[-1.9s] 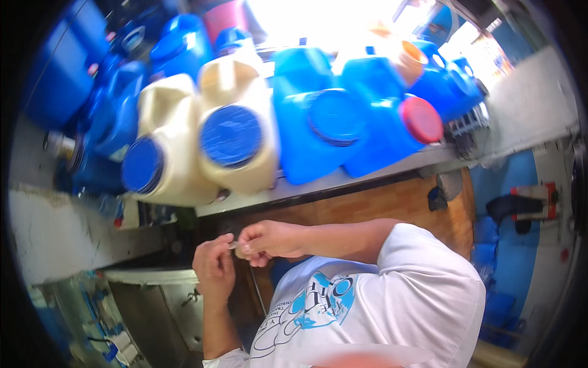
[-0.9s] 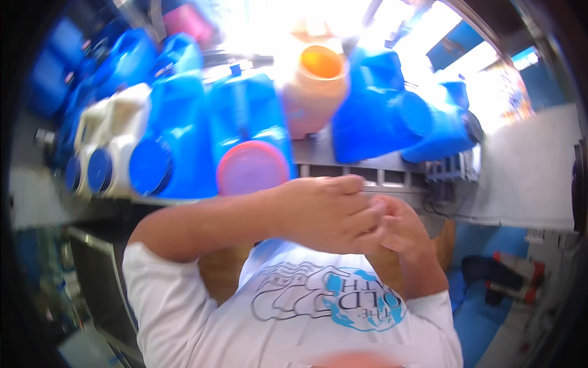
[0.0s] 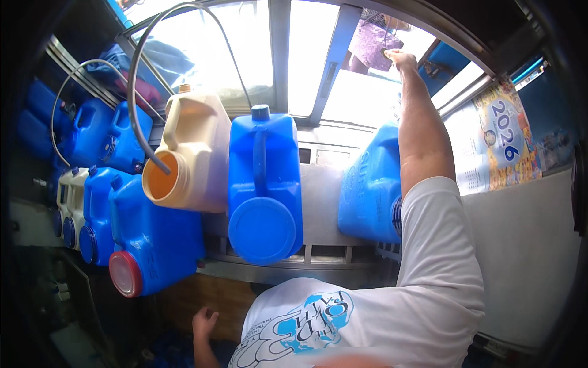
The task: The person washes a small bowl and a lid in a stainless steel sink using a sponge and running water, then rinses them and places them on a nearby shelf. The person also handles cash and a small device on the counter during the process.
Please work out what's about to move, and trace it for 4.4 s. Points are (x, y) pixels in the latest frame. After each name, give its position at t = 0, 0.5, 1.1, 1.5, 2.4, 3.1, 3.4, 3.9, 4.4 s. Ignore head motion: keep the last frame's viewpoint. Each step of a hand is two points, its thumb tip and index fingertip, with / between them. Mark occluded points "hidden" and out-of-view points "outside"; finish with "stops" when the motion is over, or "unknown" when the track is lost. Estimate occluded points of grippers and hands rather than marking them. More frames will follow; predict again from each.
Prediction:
aluminium-framed sliding window: (314, 60) (314, 60) (314, 60) (360, 59) (355, 76) (362, 71) (354, 76) (348, 74) (334, 69)
left hand: (217, 315)/(210, 311) (220, 332)/(216, 335) (214, 299)/(204, 298) (218, 320)/(213, 321) (92, 256)/(81, 248) (259, 267)/(230, 245) (261, 267)/(235, 253) (260, 263)/(237, 248) (256, 269)/(235, 253)
right hand: (382, 52)/(386, 54) (372, 41)/(377, 44) (351, 39)/(347, 32) (414, 57)/(417, 53) (427, 167)/(434, 156) (433, 113)/(436, 106) (435, 107)/(438, 102) (403, 109)/(397, 100) (395, 106)/(389, 100)

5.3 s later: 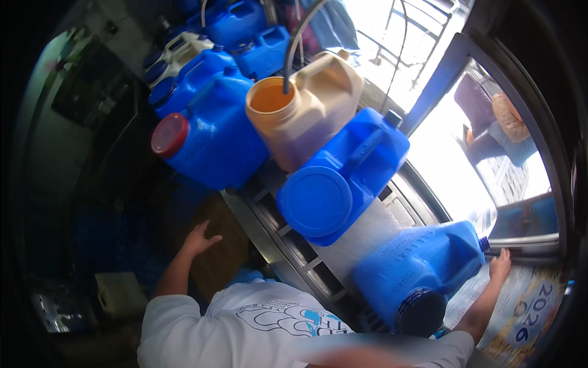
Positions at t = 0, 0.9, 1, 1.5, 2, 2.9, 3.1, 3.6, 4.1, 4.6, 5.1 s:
aluminium-framed sliding window: (487, 166) (477, 131) stops
left hand: (220, 240)/(207, 221) (194, 249)/(190, 245) (183, 237)/(182, 236) (146, 109)/(152, 97) (199, 71)/(206, 66) (210, 77)/(213, 72) (211, 78)/(216, 72) (195, 80)/(210, 66) (187, 53)/(197, 44) (210, 78)/(213, 73) (207, 75)/(208, 75)
right hand: (494, 257)/(500, 249) (263, 218)/(265, 181) (171, 208)/(174, 187) (252, 237)/(261, 230) (254, 254)/(263, 258) (183, 271)/(182, 272) (174, 271)/(173, 272) (174, 246)/(174, 249) (180, 223)/(184, 230) (158, 250)/(156, 251) (181, 233)/(188, 237)

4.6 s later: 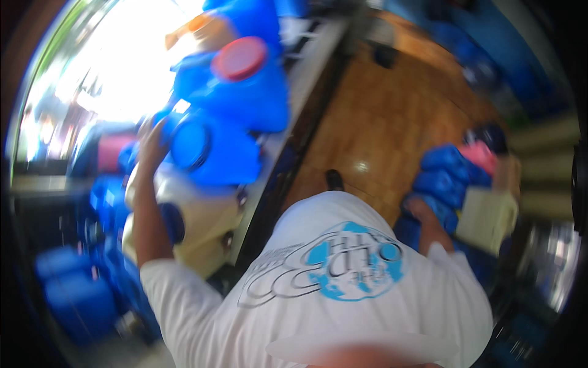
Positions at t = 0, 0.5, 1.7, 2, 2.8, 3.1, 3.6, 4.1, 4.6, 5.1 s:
blue jug with red lid: (234, 87) (234, 87) (234, 87) (234, 87) (234, 87) (234, 87) (234, 87) (234, 87) (234, 87) (208, 79)
left hand: (169, 135)/(165, 117) (165, 140)/(166, 131) (174, 130)/(173, 122) (177, 130)/(175, 115) (130, 267)/(119, 281) (128, 270)/(119, 279) (128, 276)/(123, 283) (98, 233)/(93, 235) (282, 77)/(222, 65) (246, 94)/(203, 76)
right hand: (406, 205)/(409, 208) (359, 145)/(359, 140) (196, 135)/(187, 123) (202, 129)/(190, 119) (201, 126)/(192, 116) (200, 128)/(189, 117) (197, 138)/(188, 124) (252, 37)/(243, 29) (268, 22)/(263, 13) (258, 6)/outside

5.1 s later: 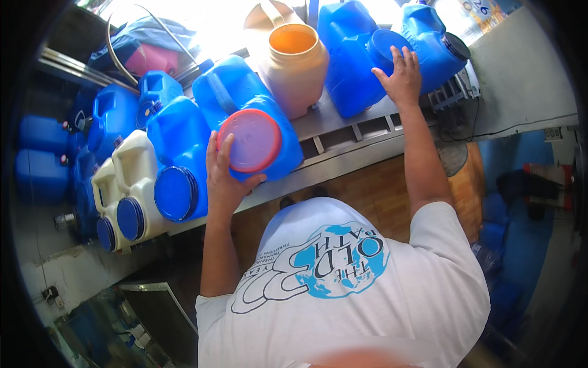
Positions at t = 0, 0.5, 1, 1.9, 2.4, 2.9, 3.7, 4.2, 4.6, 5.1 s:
blue jug with red lid: (246, 118) (250, 90) (259, 76) (258, 76) (265, 77) (270, 69) (240, 151) stops
blue jug with plain blue lid: (360, 57) (378, 55) (383, 46) (390, 51) (396, 50) stops
open cream jug: (289, 63) (289, 63) (289, 63) (289, 63) (323, 53) (327, 53) (331, 90) stops
small cream cap: hidden hidden hidden hidden hidden hidden hidden hidden (189, 329) (212, 297)
purple plastic cap seal: hidden hidden hidden hidden hidden hidden hidden hidden (189, 329) (212, 297)
left hand: (260, 178)/(231, 134) (261, 126)/(237, 87) (214, 63)/(209, 71) (233, 58)/(223, 67) (229, 70)/(232, 72) (222, 75)/(225, 75) (270, 323)/(265, 322) (271, 346)/(267, 347) (205, 353)/(201, 353) (216, 294)/(213, 292)
right hand: (375, 69)/(393, 47) (390, 63)/(412, 44) (394, 27)/(406, 17) (398, 19)/(393, 7) (355, 38)/(349, 37) (358, 43)/(356, 38) (246, 274)/(237, 270) (170, 288)/(159, 286) (154, 278)/(140, 272) (154, 282)/(141, 276)

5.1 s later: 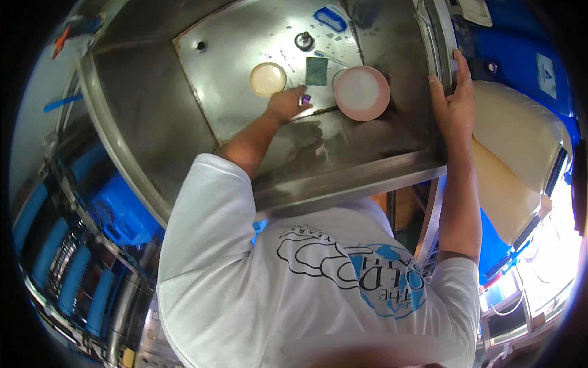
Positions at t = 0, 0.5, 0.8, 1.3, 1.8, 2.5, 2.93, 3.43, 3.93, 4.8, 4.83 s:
small cream cap: (305, 99) (313, 83) (329, 90) (307, 88) (266, 105) (277, 127) (294, 137) (252, 138) (256, 142) (333, 136) (332, 137)
purple plastic cap seal: (305, 99) (313, 83) (322, 89) (307, 90) (276, 103) (283, 125) (298, 133) (253, 131) (265, 136) (83, 154) (85, 147)
left hand: (309, 104)/(303, 91) (314, 84)/(314, 88) (332, 85)/(343, 89) (305, 103)/(293, 88) (269, 114)/(266, 94) (256, 139)/(255, 132) (262, 138)/(260, 129) (228, 147)/(232, 136) (241, 144)/(249, 134) (92, 139)/(94, 137) (95, 135)/(96, 133)
right hand: (434, 75)/(457, 50) (437, 77)/(455, 52) (324, 109)/(329, 69) (325, 79)/(311, 67) (277, 113)/(278, 81) (267, 144)/(276, 124) (272, 154)/(278, 124) (244, 151)/(252, 122) (246, 155)/(251, 132) (308, 156)/(317, 130) (308, 156)/(316, 131)

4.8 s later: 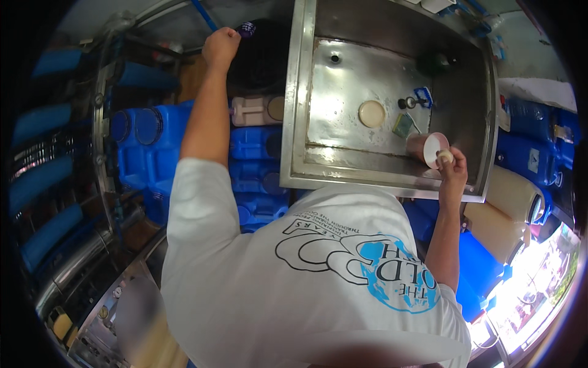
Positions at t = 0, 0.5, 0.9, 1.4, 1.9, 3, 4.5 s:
small cream cap: (445, 157) (424, 156) (395, 126) hidden hidden hidden hidden
large round cream lid: (371, 114) (371, 114) (371, 114) (368, 110) (371, 123) (419, 122) (424, 152)
left hand: (237, 35)/(235, 36) (238, 14)/(233, 15) (299, 82)/(283, 59) (277, 87)/(260, 77) (278, 84)/(256, 75) (421, 121)/(405, 104) (400, 136)/(389, 114)
right hand: (445, 158)/(450, 148) (425, 158)/(429, 148) (391, 130)/(393, 126) (368, 125)/(362, 116) (374, 114)/(372, 110) (432, 106)/(416, 105) (414, 144)/(416, 143)

